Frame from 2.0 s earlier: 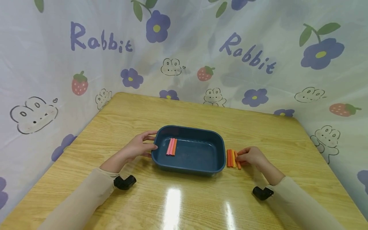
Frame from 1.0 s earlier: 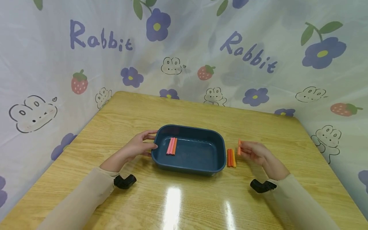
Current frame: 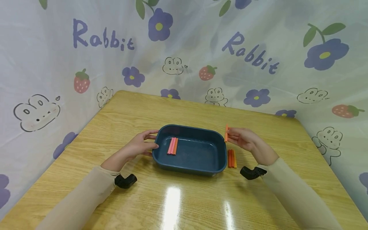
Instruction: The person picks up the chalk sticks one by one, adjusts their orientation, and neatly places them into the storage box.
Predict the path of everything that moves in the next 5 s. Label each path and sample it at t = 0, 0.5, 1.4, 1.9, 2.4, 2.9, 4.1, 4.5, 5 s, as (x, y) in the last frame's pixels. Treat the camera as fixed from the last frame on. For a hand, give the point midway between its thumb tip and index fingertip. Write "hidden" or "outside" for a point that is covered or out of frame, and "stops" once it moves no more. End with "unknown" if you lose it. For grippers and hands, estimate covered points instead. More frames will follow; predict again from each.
light orange chalk stick: (226, 134) (215, 130) (190, 133) (182, 139) (180, 145) stops
right hand: (222, 130) (210, 126) (185, 129) (176, 138) (173, 143) (172, 144) (185, 134) (200, 138) (220, 142)

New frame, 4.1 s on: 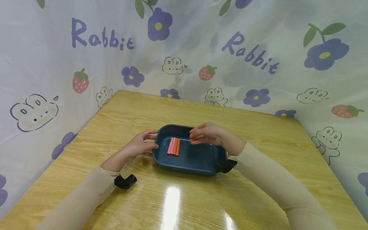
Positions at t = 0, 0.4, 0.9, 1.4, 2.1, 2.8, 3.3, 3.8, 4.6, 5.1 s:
yellow chalk stick: (235, 160) (235, 160) (235, 160) (235, 160) (235, 160) (235, 159) (237, 153) (237, 145) (225, 133) (211, 130)
right hand: (184, 134) (200, 138) (220, 142) (229, 149) (231, 155) (229, 157) (232, 151) (232, 144) (220, 132) (206, 128)

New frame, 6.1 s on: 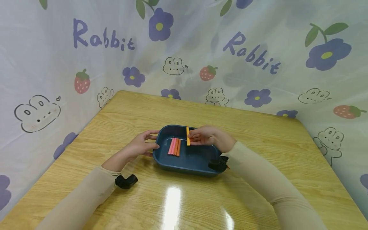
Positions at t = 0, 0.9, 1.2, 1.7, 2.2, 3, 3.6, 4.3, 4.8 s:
yellow chalk stick: (188, 136) (183, 145) stops
right hand: (182, 136) (176, 145) (176, 146) (177, 144) (186, 134) (212, 140) (228, 150) (227, 157) (226, 158)

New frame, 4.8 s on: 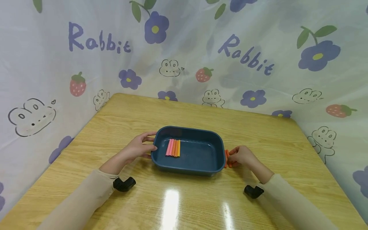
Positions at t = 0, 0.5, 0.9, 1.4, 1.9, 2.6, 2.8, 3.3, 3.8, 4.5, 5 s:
red-orange chalk stick: (228, 158) (229, 158) (232, 149) (229, 141) (219, 133) (194, 131) (189, 135) (183, 143) (182, 147) stops
right hand: (223, 159) (223, 157) (226, 150) (224, 140) (213, 132) (189, 131) (183, 135) (176, 144) (174, 149) (176, 146) (181, 139)

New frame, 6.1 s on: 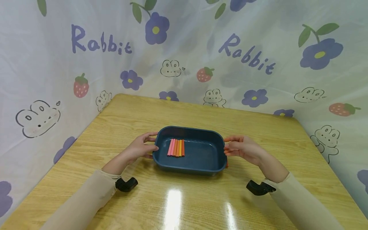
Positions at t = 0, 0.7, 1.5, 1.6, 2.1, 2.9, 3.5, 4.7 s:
red-orange chalk stick: (227, 165) (227, 165) (228, 161) (228, 160) (229, 153) (231, 141) (221, 133) (192, 136)
right hand: (220, 145) (224, 150) (220, 157) (220, 157) (224, 152) (227, 139) (216, 131) (186, 135)

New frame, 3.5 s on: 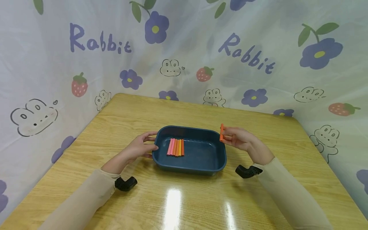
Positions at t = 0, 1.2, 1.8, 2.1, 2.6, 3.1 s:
red-orange chalk stick: (221, 133) (192, 136) (186, 143) (185, 146) stops
right hand: (216, 130) (186, 135) (179, 144) (179, 147) (178, 147) (180, 144)

